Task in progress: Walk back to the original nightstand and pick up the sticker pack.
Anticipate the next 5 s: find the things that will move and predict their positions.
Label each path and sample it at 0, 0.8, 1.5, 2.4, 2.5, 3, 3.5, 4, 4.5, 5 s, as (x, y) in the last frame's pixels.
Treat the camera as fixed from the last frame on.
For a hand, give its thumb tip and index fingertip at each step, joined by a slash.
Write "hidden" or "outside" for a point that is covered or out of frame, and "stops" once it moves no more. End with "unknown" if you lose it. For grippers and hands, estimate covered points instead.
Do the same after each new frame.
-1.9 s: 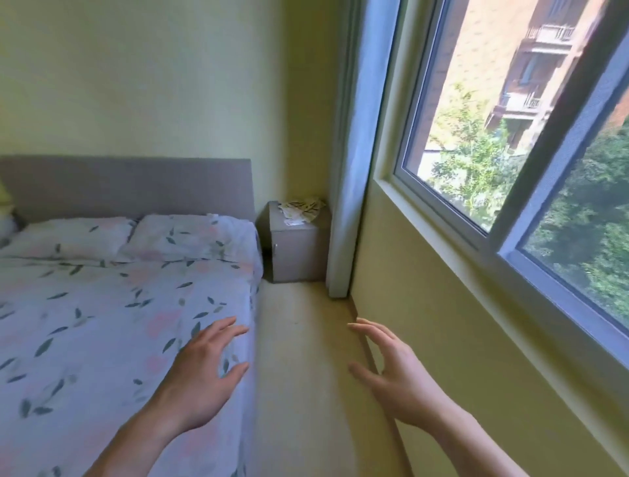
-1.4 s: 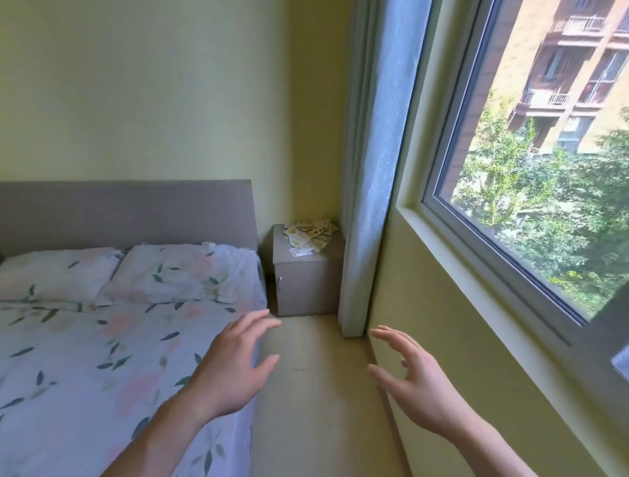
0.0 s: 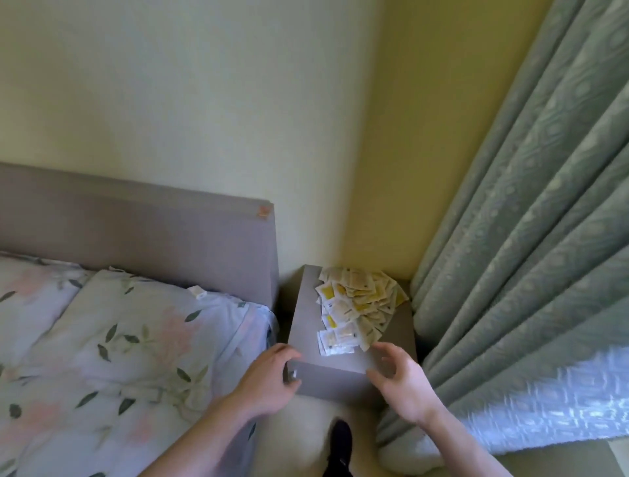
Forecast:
bunch of white sticker packs: (337, 342) (337, 342) (334, 348) (340, 351) (341, 349) (343, 317) (337, 317) (319, 326) (313, 307) (256, 367)
small bunch of white sticker packs: (367, 333) (367, 333) (362, 342) (363, 344) (365, 345) (371, 351) (369, 348) (370, 338) (363, 317) (313, 328)
left hand: (298, 383)/(302, 361) (324, 334)/(315, 324) (319, 343)/(319, 338) (339, 349)/(329, 342) (339, 349)/(330, 344) (345, 314)/(337, 304) (338, 319)/(331, 316) (320, 326)/(315, 321) (315, 303)/(309, 301) (263, 366)/(252, 360)
right hand: (369, 377)/(370, 351) (348, 325)/(359, 321) (367, 335)/(368, 338) (368, 335)/(372, 338) (370, 336)/(375, 339) (379, 344)/(379, 343) (378, 341)/(378, 342) (376, 332)/(374, 332) (372, 309)/(370, 311) (329, 320)/(328, 325)

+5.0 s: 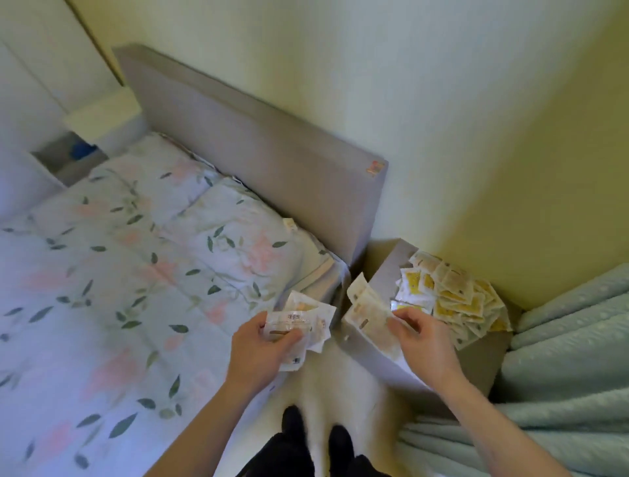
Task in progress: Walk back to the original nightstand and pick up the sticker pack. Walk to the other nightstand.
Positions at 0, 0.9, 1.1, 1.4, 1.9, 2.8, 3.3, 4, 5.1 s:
bunch of white sticker packs: (298, 329) outside hidden hidden hidden hidden hidden hidden outside
small bunch of white sticker packs: (372, 317) outside hidden hidden hidden hidden hidden hidden outside
right hand: (391, 320)/(388, 325) outside outside unknown

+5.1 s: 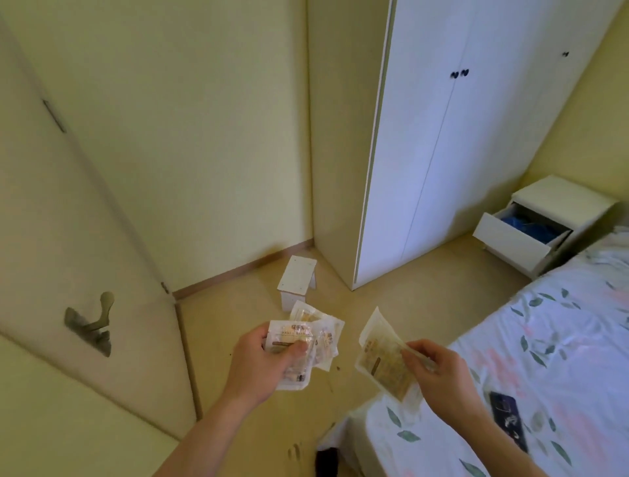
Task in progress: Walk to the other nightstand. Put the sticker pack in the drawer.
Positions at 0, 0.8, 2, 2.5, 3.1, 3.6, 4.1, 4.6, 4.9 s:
bunch of white sticker packs: (303, 344) (339, 192) (480, 144) (504, 141) (527, 146) (527, 170) (516, 192) stops
small bunch of white sticker packs: (388, 360) (392, 207) (513, 174) (546, 166) (569, 175) (558, 199) (526, 228) (525, 237) (526, 235)
left hand: (306, 345)/(300, 334) (342, 191)/(340, 189) (483, 143)/(481, 143) (508, 139)/(505, 140) (532, 144)/(529, 145) (530, 170)/(527, 170) (518, 192)/(516, 192) stops
right hand: (404, 351)/(398, 354) (402, 201)/(398, 201) (522, 167)/(518, 165) (558, 160)/(552, 159) (582, 170)/(576, 171) (567, 198)/(562, 199) (535, 227)/(531, 228) (531, 236)/(528, 240) (533, 235)/(529, 236)

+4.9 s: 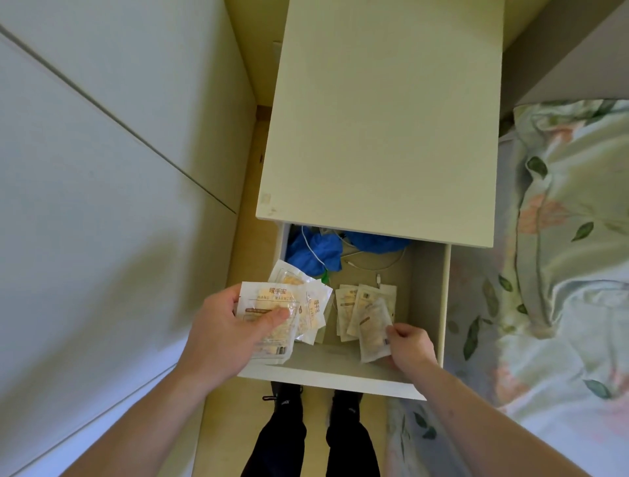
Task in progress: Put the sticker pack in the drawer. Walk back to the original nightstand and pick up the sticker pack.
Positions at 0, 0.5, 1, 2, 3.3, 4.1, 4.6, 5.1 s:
bunch of white sticker packs: (282, 313) (289, 324) (312, 345) (299, 324) (327, 314) (327, 330) (327, 330) hidden
small bunch of white sticker packs: (372, 326) (369, 316) (368, 310) (368, 310) (368, 310) (368, 310) (368, 310) hidden
left hand: (286, 310)/(281, 294) (290, 323)/(285, 308) (307, 340)/(304, 335) (298, 310)/(302, 306) (296, 316)/(293, 300) outside/(454, 469) unknown
right hand: (391, 327)/(383, 329) (379, 340)/(385, 329) (349, 331)/(341, 323) (344, 304)/(327, 309) (389, 339)/(384, 303) outside unknown

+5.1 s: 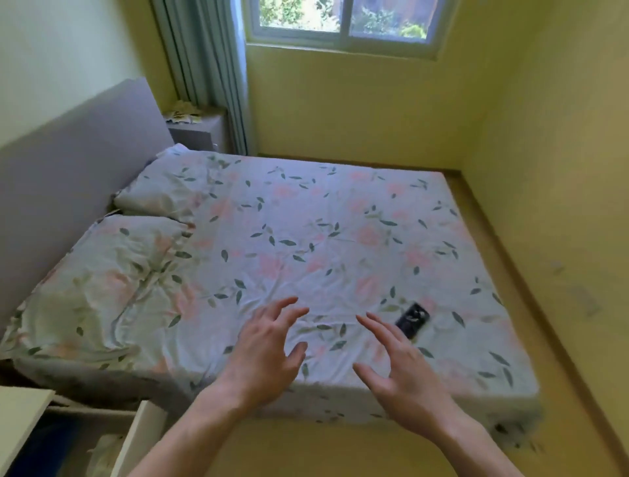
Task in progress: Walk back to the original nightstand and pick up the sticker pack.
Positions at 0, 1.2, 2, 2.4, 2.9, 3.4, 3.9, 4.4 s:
left hand: (306, 340)/(308, 304) outside outside (602, 124)/(594, 110) (562, 90)/(556, 77) (499, 80)/(490, 71) (472, 55)/(465, 48) (430, 51)/(422, 45)
right hand: (352, 359)/(356, 310) outside outside outside (582, 81)/(575, 68) (525, 64)/(518, 53) (485, 50)/(480, 40) (435, 38)/(427, 30)

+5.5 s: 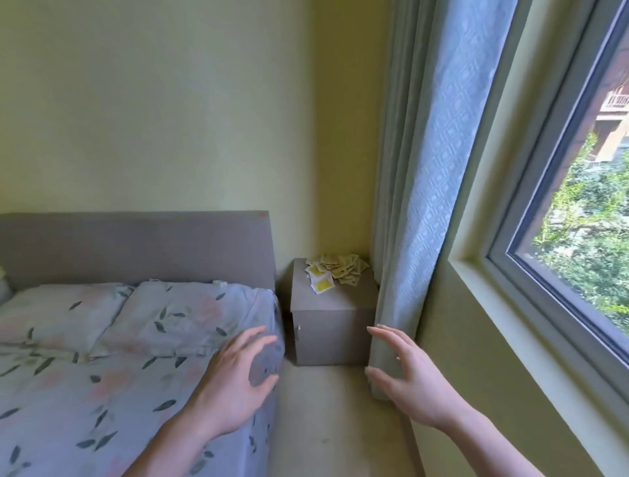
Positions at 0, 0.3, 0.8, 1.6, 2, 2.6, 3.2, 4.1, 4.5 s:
bunch of yellow sticker packs: (322, 284) (322, 284) (322, 284) (322, 284) (323, 282) (314, 271) (315, 277) (317, 276) (322, 269)
bunch of white sticker packs: hidden (330, 259) (330, 259) (330, 259) (327, 259) (325, 265) (324, 264) (330, 257) (349, 255)
left hand: (276, 372)/(278, 336) (264, 306)/(262, 285) (291, 256)/(292, 248) (317, 267)/(317, 264) (321, 287)/(322, 274) (312, 268)/(310, 271) (313, 274)/(311, 273) (311, 273)/(310, 269) (319, 264)/(319, 264)
right hand: (369, 369)/(368, 328) (330, 290)/(328, 268) (333, 254)/(334, 242) (332, 244)/(335, 241) (323, 259)/(325, 257) (324, 264)/(327, 257) (324, 261)/(329, 257) (328, 253)/(333, 250) (344, 251)/(346, 251)

